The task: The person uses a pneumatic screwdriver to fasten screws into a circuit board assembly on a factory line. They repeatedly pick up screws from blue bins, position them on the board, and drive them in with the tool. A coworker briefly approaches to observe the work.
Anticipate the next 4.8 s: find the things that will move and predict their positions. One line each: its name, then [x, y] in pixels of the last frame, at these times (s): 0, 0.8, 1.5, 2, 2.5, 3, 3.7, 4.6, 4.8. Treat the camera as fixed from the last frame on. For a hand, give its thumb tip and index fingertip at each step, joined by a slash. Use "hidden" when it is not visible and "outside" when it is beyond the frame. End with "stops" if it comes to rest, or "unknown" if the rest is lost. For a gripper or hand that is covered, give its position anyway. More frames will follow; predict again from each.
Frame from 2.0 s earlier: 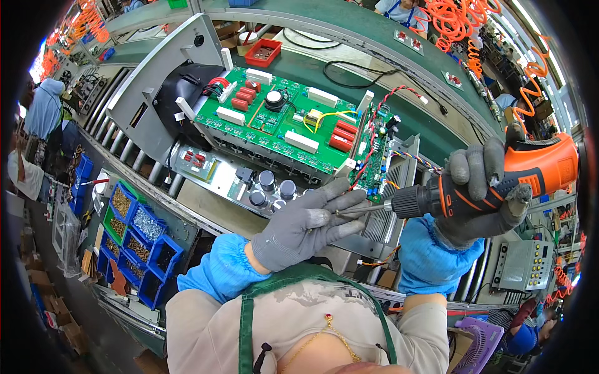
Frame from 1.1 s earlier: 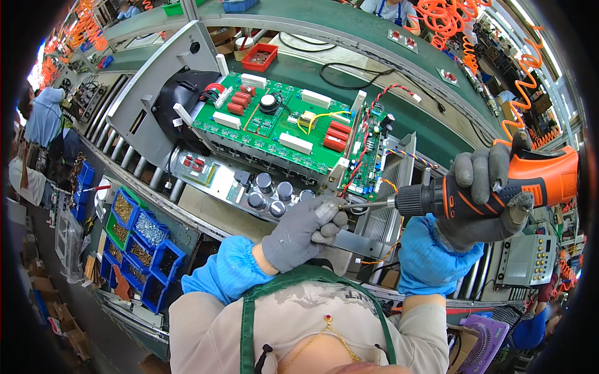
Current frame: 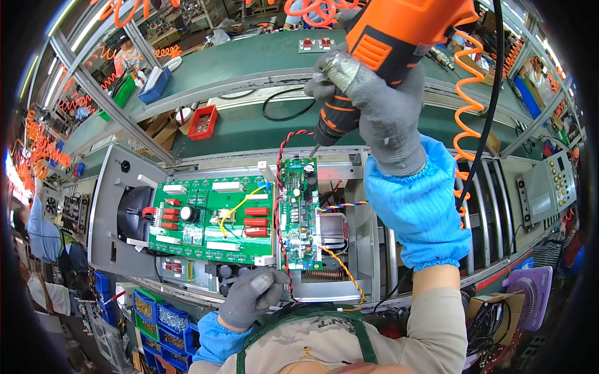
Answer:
orange and black power screwdriver: [379, 51] [299, 28] [291, 27] [469, 165] [421, 308] [392, 313] [357, 286] [336, 287] [339, 288]
small brass screw: hidden hidden hidden hidden [287, 329] [273, 315] hidden [249, 304] [250, 303]
left hand: [264, 278]/[285, 284] [265, 275]/[286, 280] [272, 273]/[294, 279] [258, 272]/[286, 259] [259, 324]/[285, 289] [267, 336]/[274, 290] [252, 324]/[268, 307] [250, 301]/[263, 286] [252, 300]/[266, 286]
right hand: [330, 67]/[335, 34] [258, 52]/[275, 43] [271, 40]/[283, 47] [510, 143]/[441, 74] [455, 337]/[432, 221] [419, 345]/[404, 231] [371, 304]/[350, 230] [331, 293]/[325, 265] [327, 293]/[326, 262]

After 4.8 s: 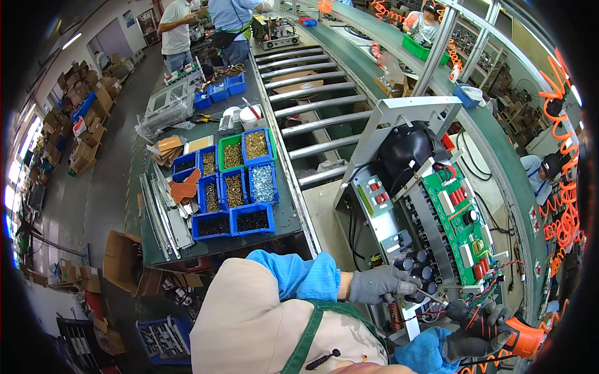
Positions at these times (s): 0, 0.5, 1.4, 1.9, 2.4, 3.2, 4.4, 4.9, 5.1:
orange and black power screwdriver: [501, 330] [497, 330] [498, 331] [495, 348] [490, 335] [484, 321] [484, 308] [487, 319] [488, 315]
left hand: [413, 288]/[419, 290] [413, 291]/[418, 290] [402, 301]/[411, 290] [402, 277]/[406, 252] [395, 271]/[402, 255] stops
right hand: [507, 326]/[501, 318] [505, 337]/[521, 307] [505, 339]/[500, 322] [489, 341]/[503, 324] [479, 317]/[508, 309] [468, 295]/[495, 294] [453, 290]/[495, 276] [476, 293]/[482, 295] [473, 291]/[480, 290]

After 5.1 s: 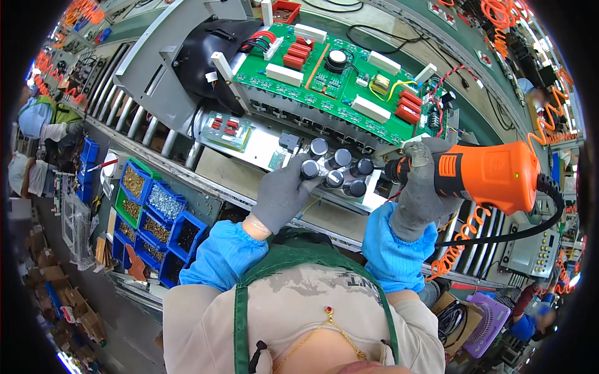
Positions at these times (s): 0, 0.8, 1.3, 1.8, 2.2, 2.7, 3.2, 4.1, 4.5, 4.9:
orange and black power screwdriver: [463, 172] [492, 203] [391, 146] [325, 131] [338, 131] [378, 129] [392, 141] [398, 153] [395, 159] [383, 147]
left hand: [317, 179]/[309, 160] [295, 165]/[309, 160] [217, 143]/[254, 133] [187, 162]/[241, 139] [243, 173]/[259, 174] [246, 160]/[259, 165] [229, 174]/[252, 167] [239, 170]/[264, 170] [243, 172]/[269, 174] [243, 170]/[272, 172]
right hand: [417, 150]/[426, 143] [468, 188]/[464, 168] [383, 145]/[368, 117] [302, 141]/[306, 112] [334, 126]/[321, 108] [369, 115]/[360, 106] [391, 143]/[394, 62] [400, 157]/[413, 68] [399, 167]/[396, 87] [399, 148]/[384, 89]

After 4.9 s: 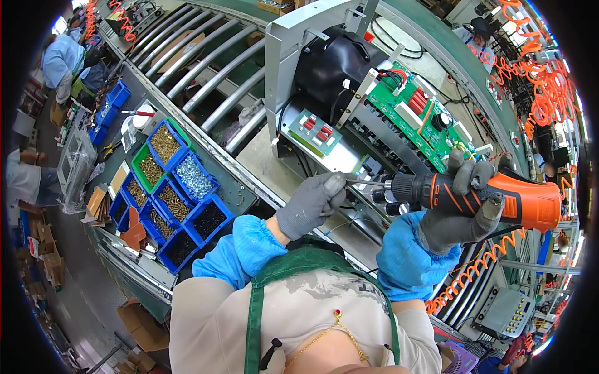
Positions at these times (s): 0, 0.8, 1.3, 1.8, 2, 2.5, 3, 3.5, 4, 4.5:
orange and black power screwdriver: [487, 198] [461, 160] [457, 154] [458, 153] [461, 150] [458, 136] [476, 166] [465, 175] [468, 183] [471, 188]
small brass screw: hidden hidden hidden hidden hidden hidden [322, 187] [329, 194] [339, 185] [344, 184]
left hand: [339, 177]/[356, 187] [351, 191]/[351, 183] [354, 194]/[353, 182] [358, 190]/[354, 186] [360, 189]/[356, 187] [357, 188]/[355, 183] [321, 148]/[353, 164] [316, 150]/[361, 166] [330, 183]/[346, 185] [337, 180]/[351, 187]
right hand: [500, 202]/[493, 166] [435, 143]/[466, 122] [426, 133]/[462, 115] [432, 136]/[469, 121] [436, 132]/[468, 121] [419, 122]/[451, 110] [469, 164]/[483, 113] [465, 171]/[468, 133] [479, 181]/[481, 143] [485, 192]/[470, 173]

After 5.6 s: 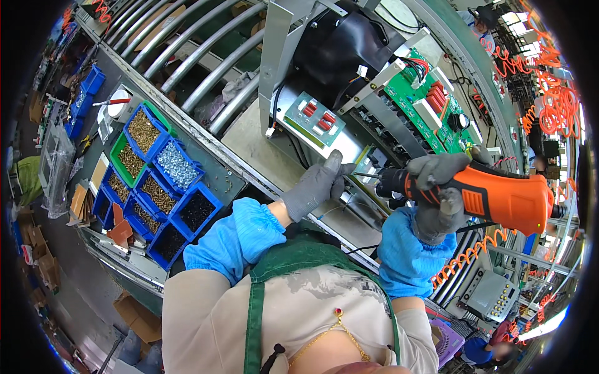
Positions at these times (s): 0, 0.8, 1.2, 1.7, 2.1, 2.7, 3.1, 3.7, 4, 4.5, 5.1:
orange and black power screwdriver: [477, 193] [463, 131] [460, 201] [470, 129] [473, 158] [464, 195] [478, 166] [467, 140] [463, 185] [477, 166] [495, 200]
left hand: [338, 151]/[352, 170] [341, 142]/[353, 170] [343, 149]/[348, 173] [346, 139]/[352, 169] [352, 142]/[354, 175] [352, 143]/[357, 174] [360, 166]/[354, 171] [350, 165]/[350, 163] [352, 169]/[350, 167] [360, 168]/[362, 163] [355, 175]/[355, 169]
right hand: [446, 191]/[472, 142] [411, 128]/[431, 92] [410, 192]/[448, 150] [447, 122]/[442, 115] [439, 162]/[462, 117] [438, 199]/[472, 145] [469, 154]/[456, 149] [433, 131]/[446, 103] [425, 188]/[454, 139] [469, 161]/[466, 142] [492, 196]/[509, 156]

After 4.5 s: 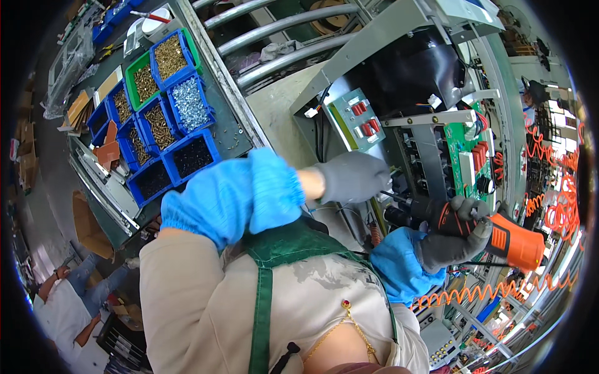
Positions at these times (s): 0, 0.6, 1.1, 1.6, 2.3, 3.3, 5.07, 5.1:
orange and black power screwdriver: [489, 232] [490, 268] [482, 289] [481, 292] [479, 297] [467, 304] [466, 311] [466, 310]
left hand: [378, 182]/[380, 178] [370, 187]/[372, 181] [371, 156]/[371, 158] [375, 182]/[377, 195] [380, 191]/[384, 206] [401, 223]/[400, 224] [370, 180]/[369, 178] [369, 180]/[368, 179]
right hand: [485, 225]/[488, 205] [491, 265]/[516, 236] [484, 288]/[490, 270] [488, 304]/[506, 272] [485, 304]/[507, 267] [473, 298]/[473, 281] [448, 299]/[474, 284] [449, 297]/[475, 282]

